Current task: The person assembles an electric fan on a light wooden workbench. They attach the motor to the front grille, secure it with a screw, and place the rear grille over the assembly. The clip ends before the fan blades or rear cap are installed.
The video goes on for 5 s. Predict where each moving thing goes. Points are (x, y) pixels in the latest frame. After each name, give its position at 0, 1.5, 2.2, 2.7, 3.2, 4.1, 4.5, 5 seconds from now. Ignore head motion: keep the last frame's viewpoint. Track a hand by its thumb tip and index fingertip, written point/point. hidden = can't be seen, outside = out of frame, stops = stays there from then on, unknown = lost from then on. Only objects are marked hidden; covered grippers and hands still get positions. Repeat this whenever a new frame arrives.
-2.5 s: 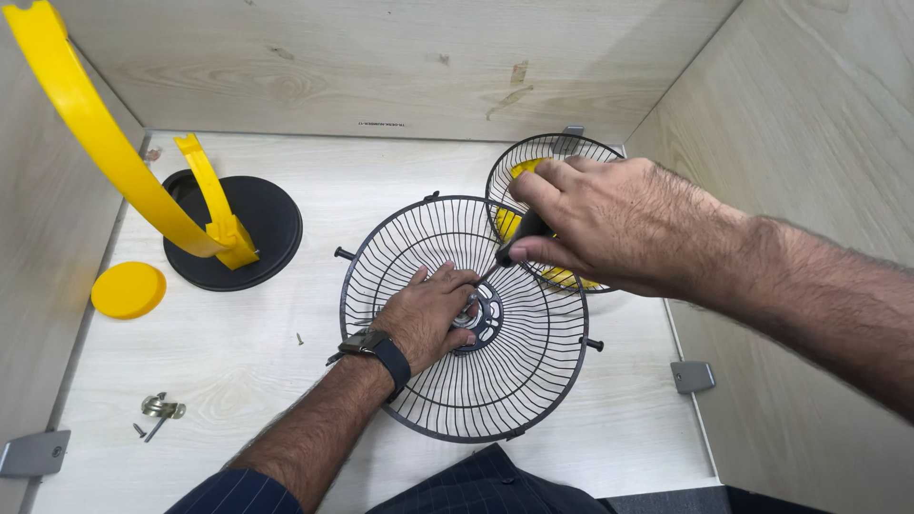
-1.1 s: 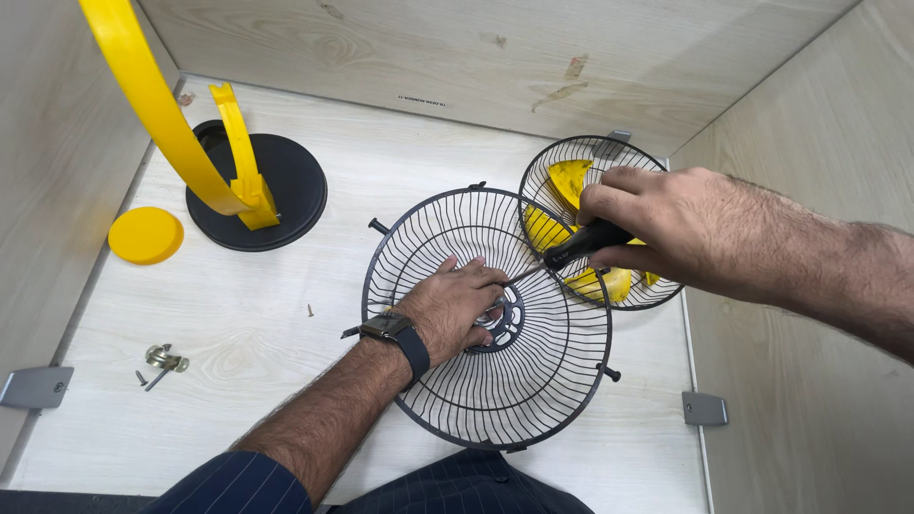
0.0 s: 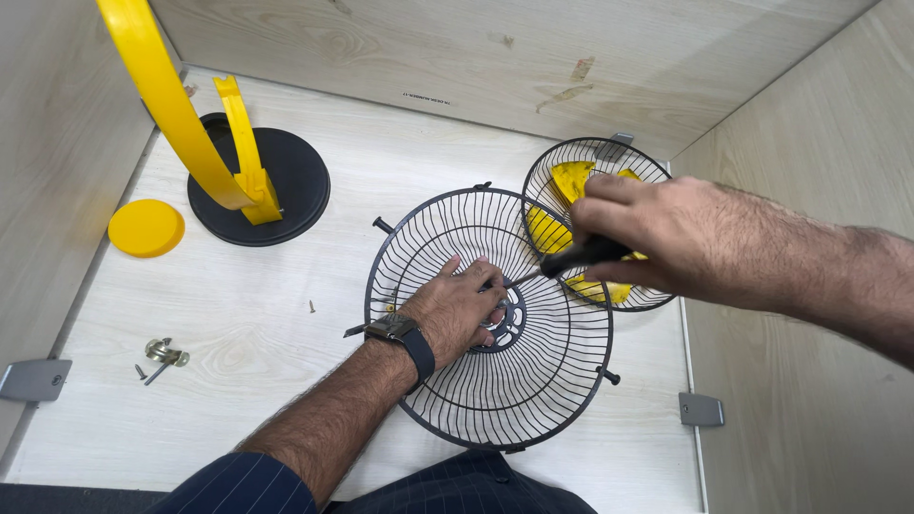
black-handled screwdriver: (560, 261) (531, 243) (526, 250) (522, 241) (519, 245) (530, 246) (519, 245) (515, 240)
right hand: (597, 276)/(587, 235) (545, 209)/(542, 153) (550, 254)/(534, 177) (544, 223)/(542, 157) (529, 224)/(543, 166) (547, 221)/(547, 178) (533, 216)/(535, 165) (527, 218)/(524, 176)

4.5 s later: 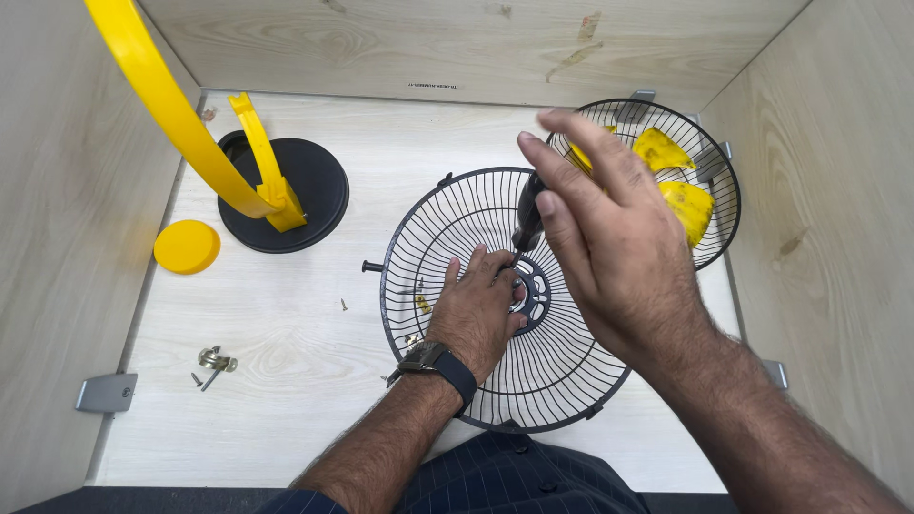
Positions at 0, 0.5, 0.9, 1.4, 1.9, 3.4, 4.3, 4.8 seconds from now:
black-handled screwdriver: (527, 233) (523, 228) (518, 230) (538, 227) (536, 230) (532, 232) (550, 239) (545, 234)
right hand: (539, 201)/(535, 147) (533, 204)/(525, 159) (513, 210)/(523, 177) (568, 193)/(571, 171) (584, 201)/(570, 170) (576, 196)/(564, 164) (551, 186)/(600, 172) (599, 172)/(575, 172)

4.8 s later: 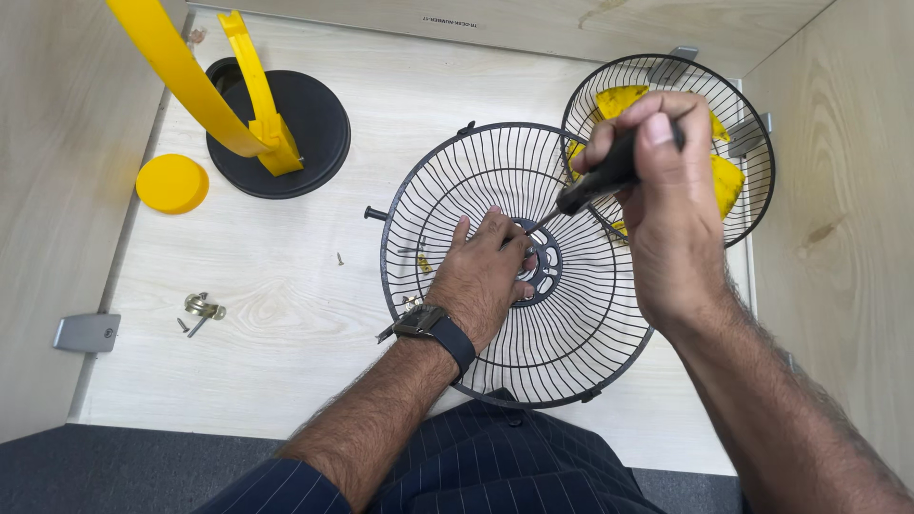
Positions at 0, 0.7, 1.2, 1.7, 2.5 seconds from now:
black-handled screwdriver: (576, 197) (584, 194) (576, 206) (587, 184) (600, 206)
right hand: (650, 128)/(620, 127) (611, 145)/(651, 77) (614, 209)/(604, 122) (643, 130)/(689, 82) (640, 226)/(654, 157)

